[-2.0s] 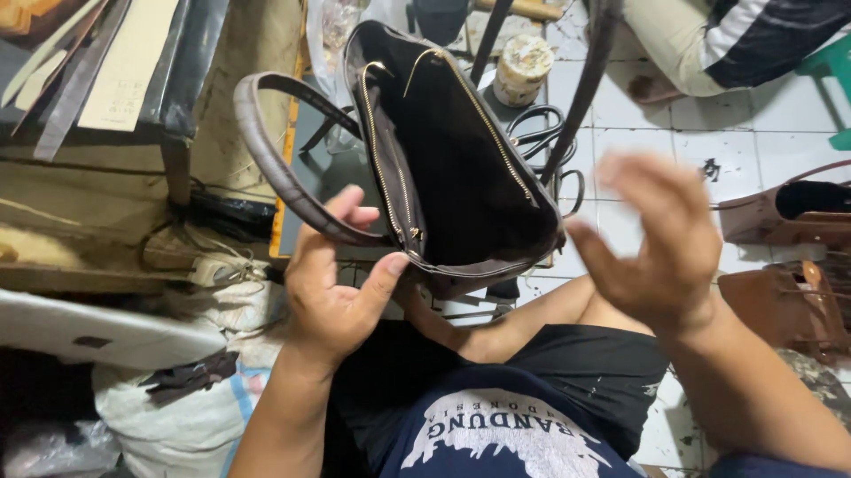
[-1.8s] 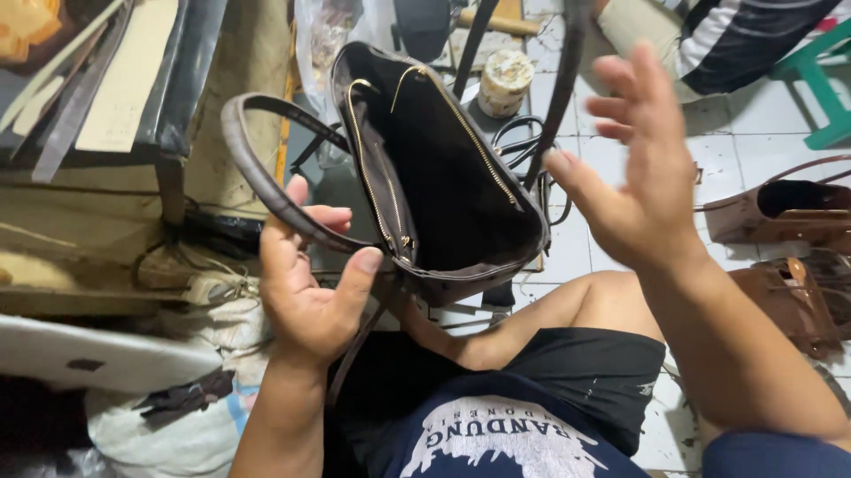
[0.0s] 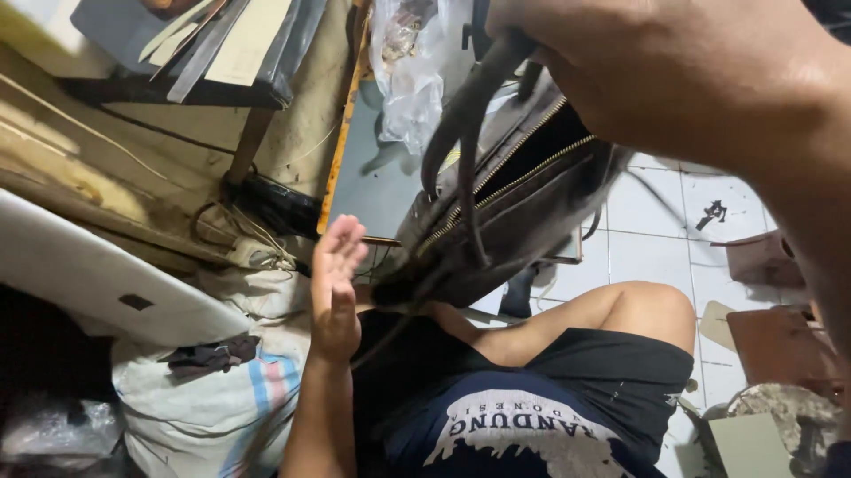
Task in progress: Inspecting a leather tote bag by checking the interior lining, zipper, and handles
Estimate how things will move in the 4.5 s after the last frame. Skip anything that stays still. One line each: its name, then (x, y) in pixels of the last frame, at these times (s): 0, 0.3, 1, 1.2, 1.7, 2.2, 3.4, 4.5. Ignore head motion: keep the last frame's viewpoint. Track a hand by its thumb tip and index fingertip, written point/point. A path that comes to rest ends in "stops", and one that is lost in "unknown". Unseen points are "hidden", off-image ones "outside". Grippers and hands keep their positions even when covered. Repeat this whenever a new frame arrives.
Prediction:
dark brown leather tote bag: hidden hidden (481, 160) (477, 161) (483, 158) (492, 154) (493, 150) (499, 133)
left hand: (341, 287)/(346, 223) (383, 297)/(397, 233) (460, 259)/(437, 219) (454, 259)/(428, 215) (451, 250)/(421, 203) (457, 246)/(426, 205) (486, 238)/(500, 209) (520, 250)/(535, 242)

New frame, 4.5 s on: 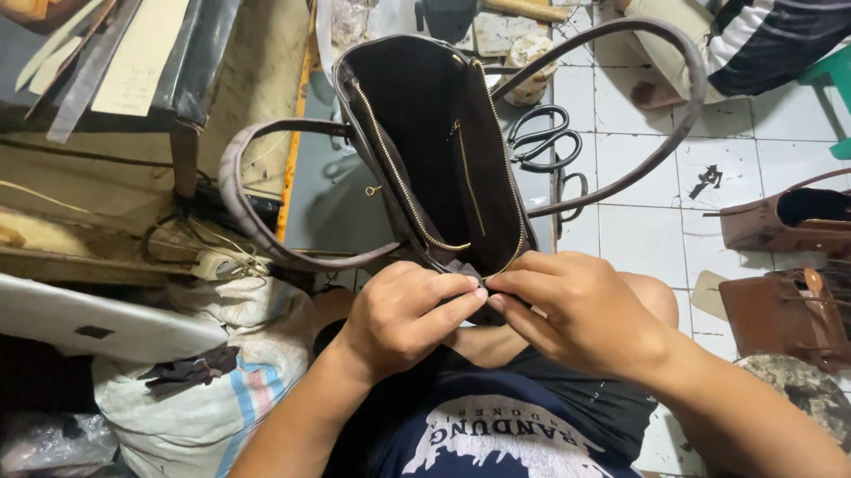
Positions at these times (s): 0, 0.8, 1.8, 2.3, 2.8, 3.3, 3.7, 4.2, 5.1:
left hand: (458, 311)/(479, 294) (469, 323)/(465, 308) (451, 315)/(450, 316) (449, 326)/(434, 312) (447, 323)/(434, 325) (466, 329)/(453, 261) (456, 327)/(452, 278) (435, 310)/(431, 245) (426, 300)/(404, 273)
right hand: (493, 299)/(487, 285) (477, 299)/(509, 306) (537, 299)/(528, 276) (517, 270)/(513, 260) (524, 274)/(515, 269) (520, 280)/(508, 265) (521, 275)/(512, 260) (531, 277)/(523, 270) (534, 279)/(530, 257)

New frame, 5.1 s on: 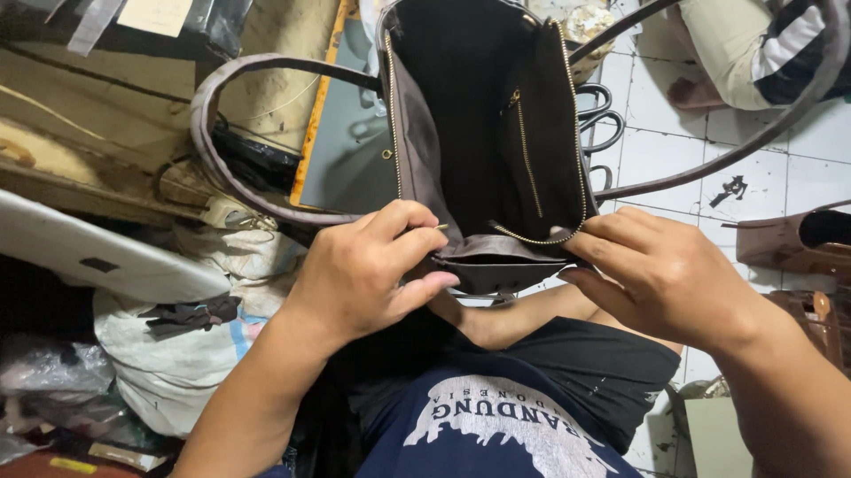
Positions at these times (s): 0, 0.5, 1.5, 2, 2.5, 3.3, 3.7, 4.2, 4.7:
dark brown leather tote bag: (481, 146) (486, 144) (498, 146) (511, 140) (513, 133) (506, 140) (500, 143) (508, 138) (519, 151)
left hand: (453, 275)/(435, 245) (455, 277)/(451, 233) (463, 266)/(487, 230) (466, 284)/(492, 252) (479, 276)/(508, 246) (471, 281)/(499, 246) (479, 287)/(523, 231) (466, 269)/(478, 203) (475, 252)/(472, 178)
right hand: (570, 268)/(569, 244) (565, 268)/(566, 236) (574, 271)/(584, 225) (578, 268)/(597, 211) (580, 267)/(590, 220) (577, 270)/(580, 232) (574, 277)/(580, 237) (581, 265)/(599, 223) (591, 245)/(612, 201)

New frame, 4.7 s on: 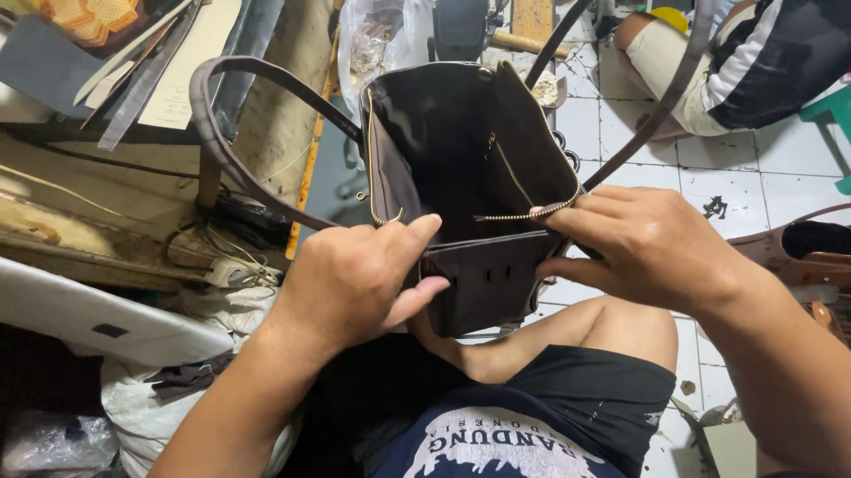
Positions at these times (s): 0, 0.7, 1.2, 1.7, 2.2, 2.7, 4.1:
dark brown leather tote bag: (468, 193) (469, 186) (469, 183) (468, 184) (464, 182) stops
left hand: (442, 281)/(430, 218) (434, 251)/(416, 205) (421, 254)/(406, 205) (411, 241)/(405, 202) (407, 242)/(412, 188) (414, 219)/(421, 188) (421, 224)/(422, 204)
right hand: (541, 266)/(551, 227) (547, 240)/(554, 193) (555, 225)/(537, 165) (560, 211)/(548, 185) (568, 207)/(558, 182) (580, 203)/(573, 183) (570, 211)/(560, 190)

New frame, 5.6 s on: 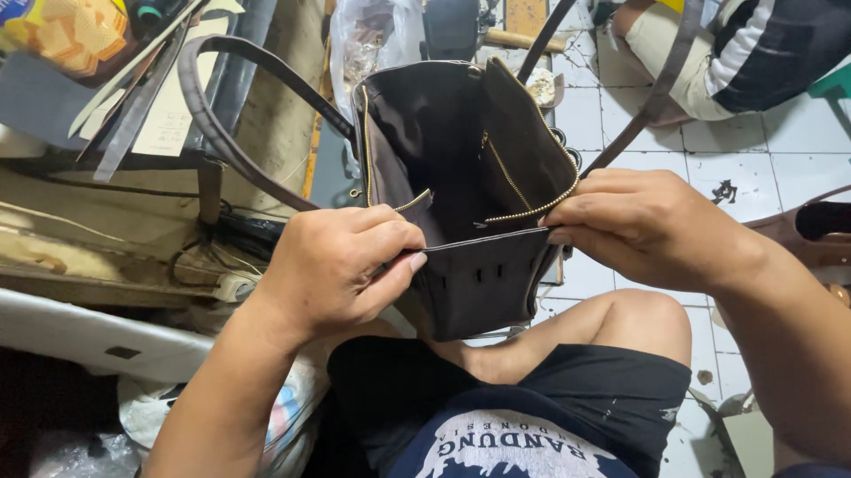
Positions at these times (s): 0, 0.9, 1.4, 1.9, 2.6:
dark brown leather tote bag: (465, 197) (459, 204) (457, 206) (455, 209) (449, 212)
left hand: (417, 251)/(413, 253) (424, 263)/(419, 257) (407, 272)/(427, 255) (431, 271)/(433, 267) (445, 277)/(447, 274)
right hand: (555, 238)/(550, 223) (541, 245)/(547, 240) (536, 253)/(540, 246) (530, 268)/(531, 256) (523, 278)/(524, 269)

